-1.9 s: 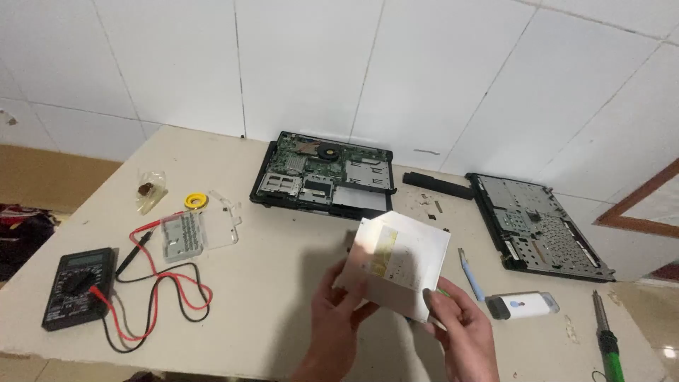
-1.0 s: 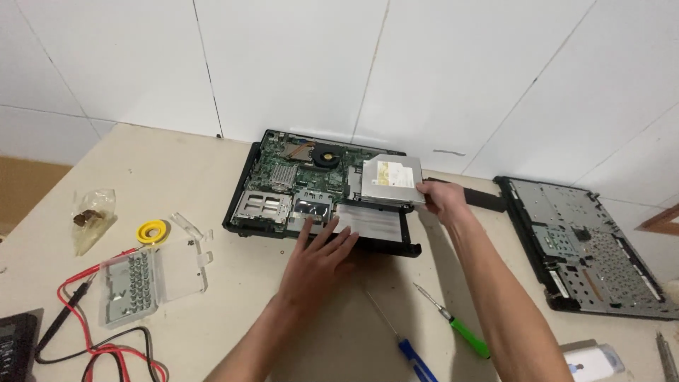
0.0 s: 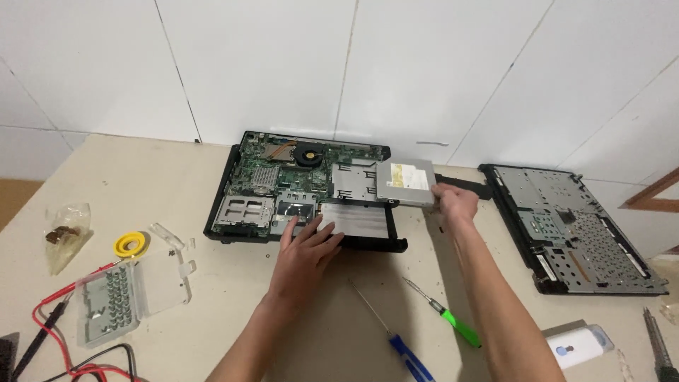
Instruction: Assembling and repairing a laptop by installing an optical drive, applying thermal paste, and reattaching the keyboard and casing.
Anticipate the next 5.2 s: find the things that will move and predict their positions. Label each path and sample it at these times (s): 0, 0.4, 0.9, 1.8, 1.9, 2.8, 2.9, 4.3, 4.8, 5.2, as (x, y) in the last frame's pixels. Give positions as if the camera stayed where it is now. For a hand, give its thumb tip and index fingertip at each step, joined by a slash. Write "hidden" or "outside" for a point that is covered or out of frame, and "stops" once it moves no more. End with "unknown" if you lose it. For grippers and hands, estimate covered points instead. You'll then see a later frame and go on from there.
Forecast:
silver optical drive: (405, 181) (401, 179) (388, 178) (373, 179) (372, 177) (361, 178) (388, 363) stops
laptop base with exposed motherboard: (306, 187) (306, 187) (306, 187) (306, 187) (306, 187) (306, 187) (306, 187) (311, 185) (308, 246) (304, 324)
left hand: (335, 246)/(345, 236) (336, 245)/(346, 238) (337, 248)/(345, 239) (336, 247)/(345, 239) (337, 247)/(345, 237) (335, 250)/(345, 241) (325, 249)/(326, 233) (202, 189)/(214, 205) unknown
right hand: (434, 187)/(441, 184) (425, 186)/(435, 183) (415, 184)/(423, 181) (381, 192)/(404, 194) (383, 190)/(405, 193) (404, 145)/(385, 166) (422, 157)/(408, 169) (400, 212)/(400, 233) unknown

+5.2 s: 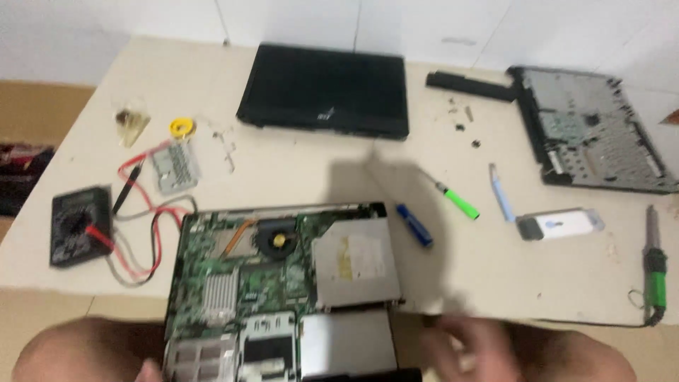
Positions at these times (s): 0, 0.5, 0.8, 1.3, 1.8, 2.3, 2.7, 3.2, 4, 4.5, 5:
laptop base with exposed motherboard: (323, 187) (318, 262) (327, 230) stops
blue-handled screwdriver: (404, 213) (404, 213) (404, 213) (432, 206) (431, 211) (470, 211) (464, 177) (391, 109) (508, 122) (457, 210) (480, 202)
green-handled screwdriver: (452, 196) (452, 196) (452, 196) (452, 196) (452, 196) (452, 196) (461, 181) stops
right hand: (432, 332)/(445, 331) (435, 245)/(434, 226) (431, 240)/(431, 234) (427, 230)/(433, 211) (434, 230)/(447, 228) (475, 230)/(487, 228) (456, 186)/(481, 191) (389, 142)/(408, 125) (490, 154)/(498, 146) (499, 180)/(487, 204) (502, 177)/(502, 205)

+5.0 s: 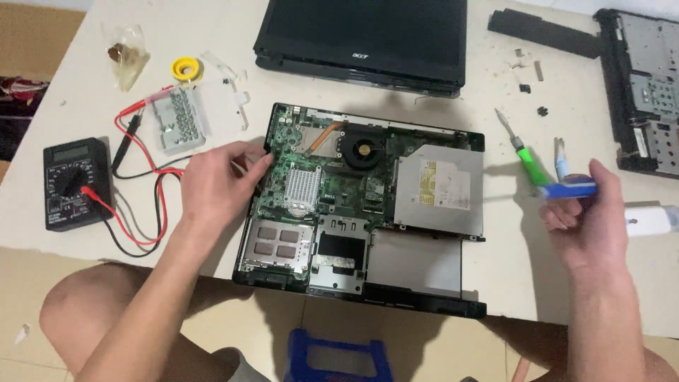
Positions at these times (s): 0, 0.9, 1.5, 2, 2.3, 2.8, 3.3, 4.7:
blue-handled screwdriver: (552, 191) (663, 204) (660, 204) (563, 194) (501, 188) (636, 127) (560, 196) (519, 205)
white cleaning brush: (642, 221) (642, 221) (642, 221) (642, 221) (642, 221) (642, 221) (642, 221) (294, 127)
left hand: (270, 157)/(261, 154) (263, 164)/(253, 158) (262, 164)/(255, 170) (265, 166)/(250, 188) (261, 184)/(248, 193) (274, 176)/(269, 167) (269, 161)/(258, 165) (251, 221)/(255, 216)
right hand: (588, 163)/(583, 198) (676, 188)/(660, 190) (672, 187)/(656, 190) unknown

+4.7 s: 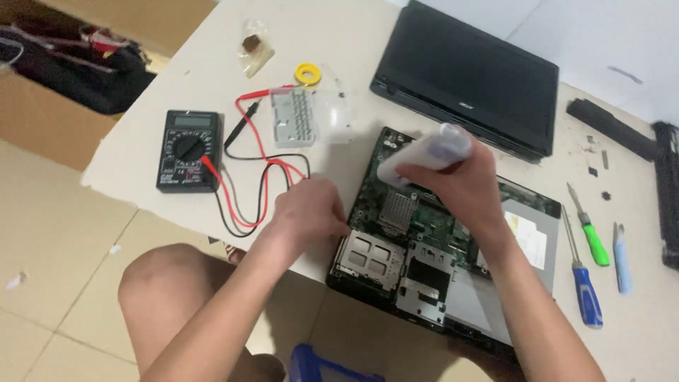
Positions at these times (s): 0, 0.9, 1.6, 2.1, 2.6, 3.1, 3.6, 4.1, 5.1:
white cleaning brush: (424, 155) (454, 102) (563, 170) (615, 197) (563, 175) (465, 220) (434, 202) (479, 196) (473, 204)
left hand: (345, 228)/(346, 224) (348, 231)/(348, 227) (347, 235)/(345, 231) (346, 233)/(341, 231) (347, 233)/(342, 232) (339, 226)/(322, 220) (331, 220)/(306, 220) (324, 211)/(317, 197) (355, 253)/(335, 225)
right hand: (393, 168)/(422, 144) (419, 108)/(449, 106) (542, 171)/(567, 165) (585, 210)/(605, 194) (539, 191)/(551, 172) (453, 231)/(470, 219) (435, 216)/(445, 194) (481, 213)/(486, 189) (457, 222)/(470, 198)

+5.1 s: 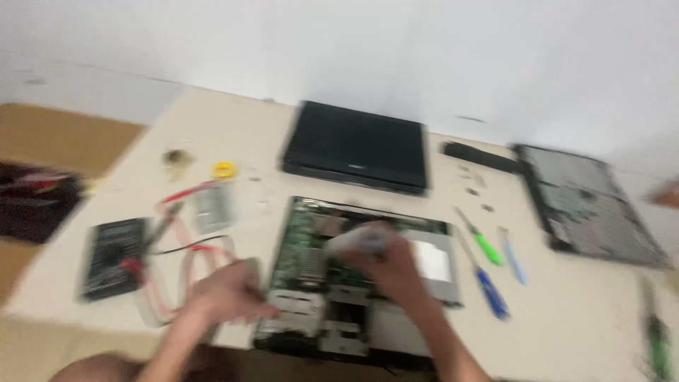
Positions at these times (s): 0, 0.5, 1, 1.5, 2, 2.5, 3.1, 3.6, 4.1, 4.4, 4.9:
white cleaning brush: (356, 243) (340, 257) (378, 239) (370, 267) (410, 260) (378, 249) (367, 240) (433, 279) (487, 300) (451, 287) (427, 259)
left hand: (273, 317)/(251, 296) (273, 317)/(249, 301) (270, 275)/(263, 284) (273, 262)/(267, 262) (269, 263)/(263, 271) (269, 263)/(269, 268) (269, 258)/(268, 264) (281, 255)/(274, 255) (298, 262)/(291, 254) (297, 262)/(290, 254) (272, 253)/(268, 252)
right hand: (342, 261)/(350, 239) (331, 265)/(341, 243) (364, 254)/(379, 234) (355, 277)/(359, 254) (376, 271)/(398, 267) (352, 250)/(373, 260) (348, 243)/(370, 237) (431, 263)/(441, 244) (495, 266)/(478, 272) (456, 281)/(466, 267) (415, 263)/(437, 246)

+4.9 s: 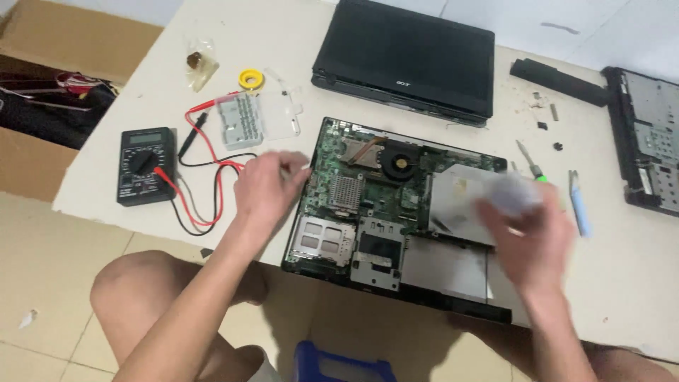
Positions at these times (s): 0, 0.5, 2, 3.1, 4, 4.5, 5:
white cleaning brush: (493, 202) (371, 152) (495, 235) (618, 298) (580, 270) (538, 278) (370, 160)
left hand: (313, 175)/(308, 174) (332, 201)/(301, 190) (340, 199)/(305, 180) (339, 200)/(299, 177) (346, 202)/(303, 176) (338, 200)/(314, 144) (334, 199)/(308, 186)
right hand: (477, 204)/(509, 187) (363, 150)/(388, 130) (485, 240)/(502, 225) (610, 285)/(633, 313) (581, 257)/(610, 270) (548, 269)/(571, 287) (368, 173)/(382, 146)

